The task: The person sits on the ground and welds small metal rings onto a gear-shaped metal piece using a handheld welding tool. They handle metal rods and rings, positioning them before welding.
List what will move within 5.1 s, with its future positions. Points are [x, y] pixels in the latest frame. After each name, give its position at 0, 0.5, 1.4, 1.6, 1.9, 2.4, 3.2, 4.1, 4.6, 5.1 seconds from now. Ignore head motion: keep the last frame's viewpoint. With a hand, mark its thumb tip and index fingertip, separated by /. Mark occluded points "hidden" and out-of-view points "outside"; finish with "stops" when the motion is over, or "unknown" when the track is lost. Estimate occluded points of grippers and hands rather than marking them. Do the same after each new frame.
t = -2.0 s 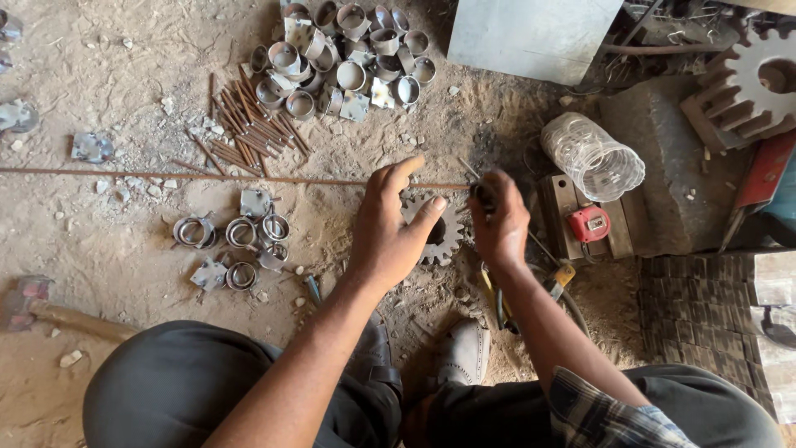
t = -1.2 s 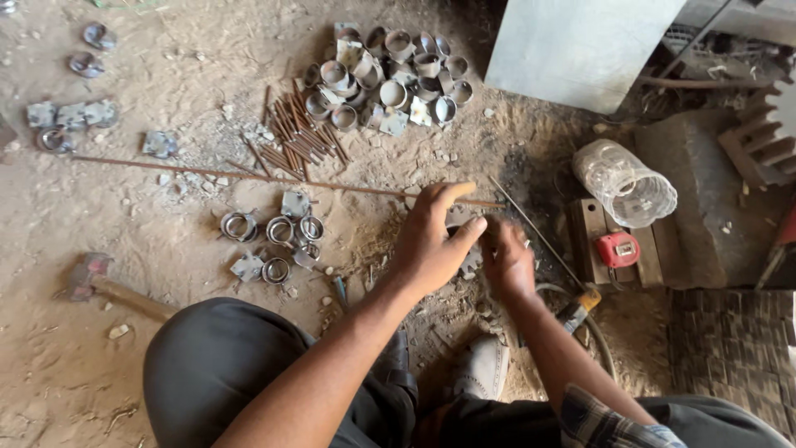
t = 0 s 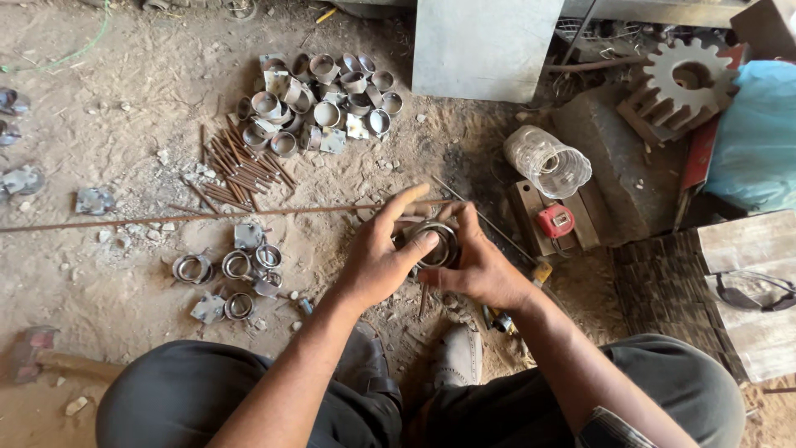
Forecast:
metal ring assembly with cross pin: [432, 244] [408, 212] [371, 243] [373, 244] [377, 246] [377, 245] [370, 243] [398, 254] [443, 228] [430, 219]
left hand: [432, 238]/[424, 189] [398, 217]/[389, 188] [315, 201]/[354, 190] [320, 201]/[358, 191] [327, 204]/[365, 197] [328, 206]/[363, 193] [313, 209]/[350, 196] [362, 193]/[386, 184] [348, 183]/[366, 175] [356, 185]/[375, 180]
right hand: [426, 277]/[438, 210] [427, 247]/[411, 258] [399, 278]/[389, 304] [399, 280]/[381, 297] [399, 278]/[378, 293] [403, 271]/[388, 292] [396, 284]/[394, 285] [414, 272]/[411, 203] [447, 234]/[452, 221] [439, 237]/[445, 223]

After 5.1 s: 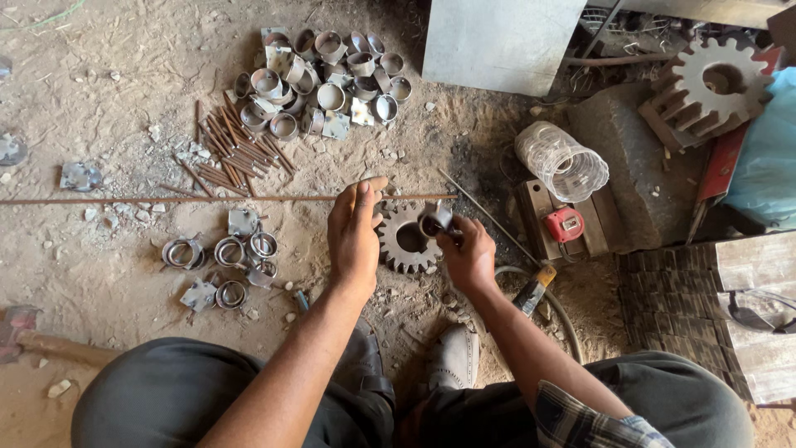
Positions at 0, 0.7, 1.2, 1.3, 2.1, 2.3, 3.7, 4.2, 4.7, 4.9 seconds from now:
metal ring assembly with cross pin: [434, 220] [418, 220] [424, 223] [423, 228] [432, 228] [436, 227] [435, 236] [417, 229] [405, 207] [405, 205]
left hand: [360, 188]/[380, 182] [410, 210]/[410, 196] [416, 218]/[413, 197] [413, 223]/[407, 198] [407, 210]/[398, 183] [407, 212]/[400, 184] [399, 205]/[394, 183] [407, 214]/[397, 187] [393, 202]/[365, 157] [396, 202]/[356, 151]
right hand: [443, 240]/[450, 225] [435, 224]/[419, 210] [437, 222]/[424, 207] [431, 227]/[424, 215] [440, 245]/[444, 230] [440, 242]/[447, 225] [441, 245]/[448, 236] [434, 216]/[423, 232] [441, 216]/[424, 225] [423, 238]/[420, 236]

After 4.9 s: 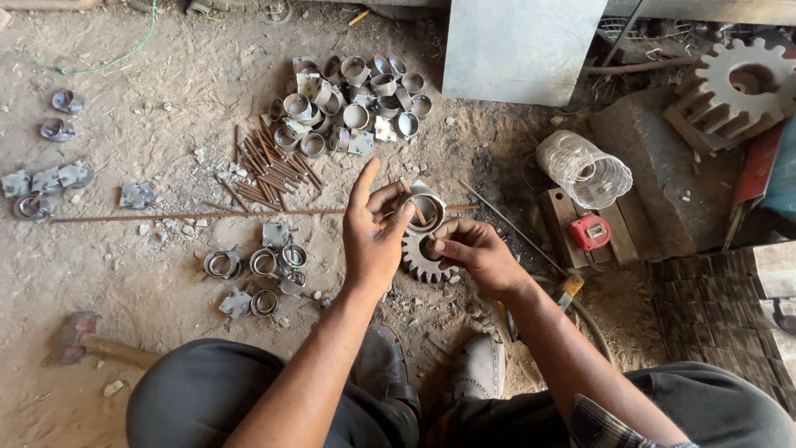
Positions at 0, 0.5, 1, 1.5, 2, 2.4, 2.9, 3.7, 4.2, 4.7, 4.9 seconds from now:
metal ring assembly with cross pin: [422, 210] [423, 209] [412, 205] [419, 213] [415, 225] [405, 246] [401, 252] [404, 253] [396, 251] [397, 239] [395, 238]
yellow and black welding electrode holder with rod: [566, 292] [566, 292] [566, 292] [566, 292] [566, 292] [566, 292] [546, 314] [545, 310] [637, 394] [623, 430] [620, 423]
left hand: [413, 208]/[374, 159] [417, 209]/[384, 165] [400, 205]/[375, 179] [407, 210]/[387, 188] [392, 224]/[391, 218] [386, 240]/[385, 237] [382, 251]/[381, 243] [341, 244]/[336, 237] [386, 266]/[382, 232] [400, 262]/[396, 224] [401, 261]/[389, 222]
right hand: [440, 243]/[437, 241] [443, 237]/[441, 231] [463, 221]/[454, 222] [451, 224]/[440, 222] [494, 214]/[470, 215] [527, 259]/[534, 267] [561, 297]/[556, 314] [551, 270]/[545, 276] [612, 326]/[602, 329] [551, 386]/[573, 377] [548, 382]/[567, 373]

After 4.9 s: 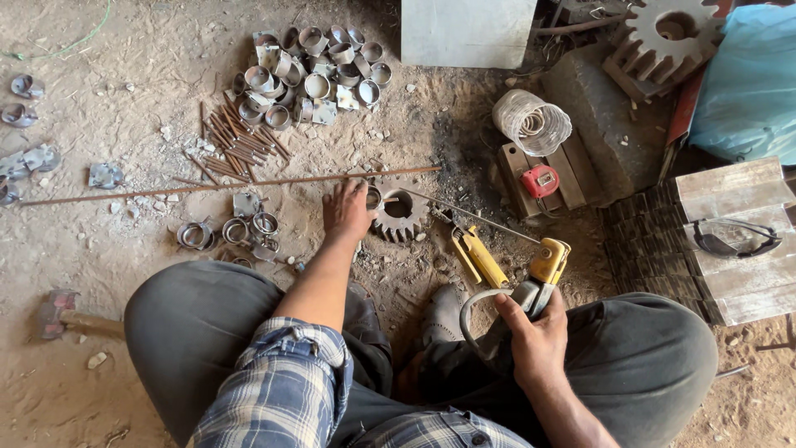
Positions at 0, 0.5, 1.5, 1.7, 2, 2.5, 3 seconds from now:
yellow and black welding electrode holder with rod: [535, 287] [528, 280] [532, 276] [529, 277] [539, 266] [539, 260] [549, 263]
right hand: [502, 297]/[520, 290] [500, 291]/[516, 281] [507, 290]/[517, 285] [506, 294]/[516, 285] [519, 277]/[523, 278] [508, 287]/[531, 275] [515, 287]/[533, 276]

